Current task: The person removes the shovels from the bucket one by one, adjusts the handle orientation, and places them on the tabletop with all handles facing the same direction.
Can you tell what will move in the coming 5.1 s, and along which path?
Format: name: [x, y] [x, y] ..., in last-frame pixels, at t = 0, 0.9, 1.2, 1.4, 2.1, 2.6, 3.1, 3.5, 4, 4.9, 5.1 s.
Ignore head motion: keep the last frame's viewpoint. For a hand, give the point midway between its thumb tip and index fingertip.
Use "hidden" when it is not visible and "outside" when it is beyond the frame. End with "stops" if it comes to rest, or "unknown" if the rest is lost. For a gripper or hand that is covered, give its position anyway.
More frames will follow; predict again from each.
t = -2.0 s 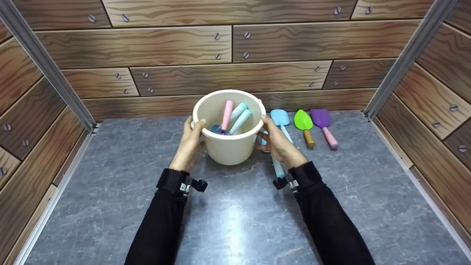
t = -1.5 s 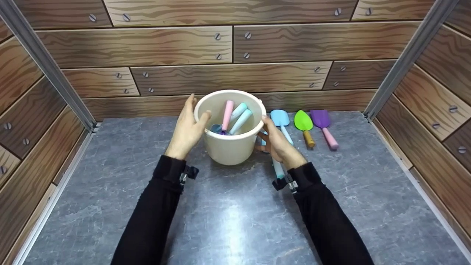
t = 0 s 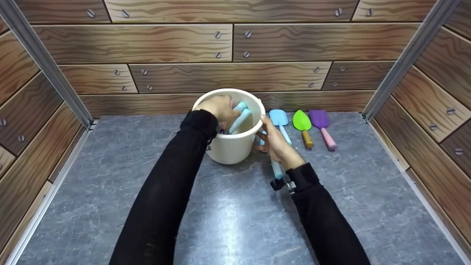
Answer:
purple shovel with pink handle: [224, 127] [228, 125] [229, 122] [231, 120] [230, 124] [224, 127] [221, 127] [220, 127] [218, 121] [217, 108] [217, 107]
left hand: [241, 118] [243, 126] [246, 108] [245, 106] [248, 117] [235, 120] [232, 127] [231, 127] [228, 119] [228, 104] [228, 104]

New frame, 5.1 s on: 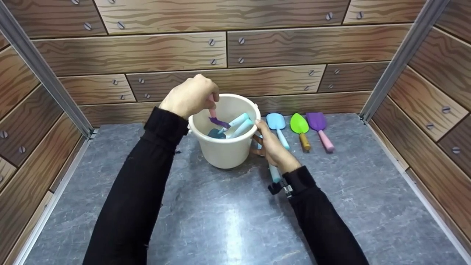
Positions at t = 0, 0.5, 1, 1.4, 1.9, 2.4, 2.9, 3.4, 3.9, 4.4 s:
purple shovel with pink handle: [213, 113] [209, 111] [210, 109] [210, 109] [203, 108] [192, 109] [181, 110] [176, 115] [175, 121] [174, 130]
left hand: [223, 110] [218, 109] [217, 112] [219, 114] [211, 117] [201, 118] [190, 118] [185, 122] [184, 128] [183, 135]

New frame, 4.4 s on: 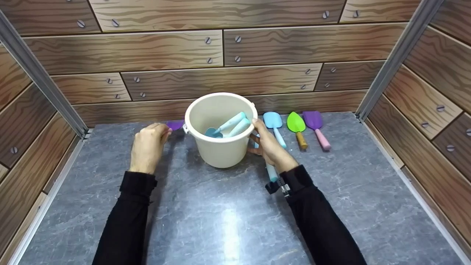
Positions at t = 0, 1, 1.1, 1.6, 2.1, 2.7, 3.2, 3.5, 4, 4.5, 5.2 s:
purple shovel with pink handle: [170, 130] [169, 137] [170, 138] [171, 140] [172, 141] [172, 142] [171, 137] stops
left hand: [179, 135] [177, 145] [178, 145] [181, 149] [182, 155] [180, 148] [182, 131] [185, 124] [197, 115] [211, 115] [225, 115]

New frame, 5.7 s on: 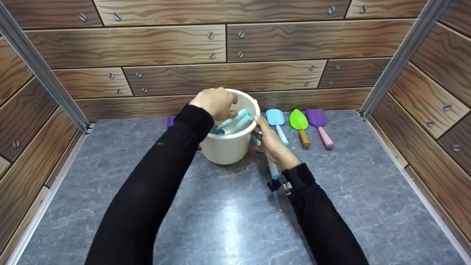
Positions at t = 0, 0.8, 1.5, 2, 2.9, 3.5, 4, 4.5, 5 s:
light blue pointed shovel: [230, 121] [243, 117] [240, 118] [239, 119] [223, 126] [214, 129] [214, 127] [212, 123] [205, 116]
left hand: [243, 115] [251, 126] [246, 120] [244, 121] [239, 108] [225, 111] [223, 117] [220, 118] [219, 115]

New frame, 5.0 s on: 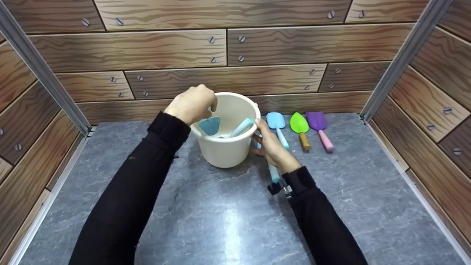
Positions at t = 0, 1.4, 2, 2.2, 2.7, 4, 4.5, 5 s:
light blue pointed shovel: [205, 119] [192, 100] [182, 91] [176, 93] [165, 99] [147, 121] [143, 127] [140, 132]
left hand: [219, 118] [202, 107] [189, 99] [184, 100] [173, 107] [157, 124] [154, 129] [150, 134]

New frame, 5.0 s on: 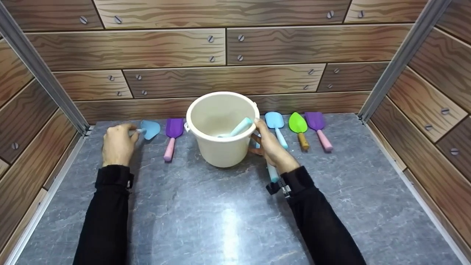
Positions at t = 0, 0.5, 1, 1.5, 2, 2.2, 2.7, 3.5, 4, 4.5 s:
light blue pointed shovel: [138, 131] [140, 138] [144, 141] [149, 139] [150, 139] [149, 140] [153, 139] [153, 139] [153, 139] hidden
left hand: [148, 133] [151, 143] [152, 148] [156, 150] [157, 151] [157, 147] [160, 132] [172, 112] [186, 105] [207, 101]

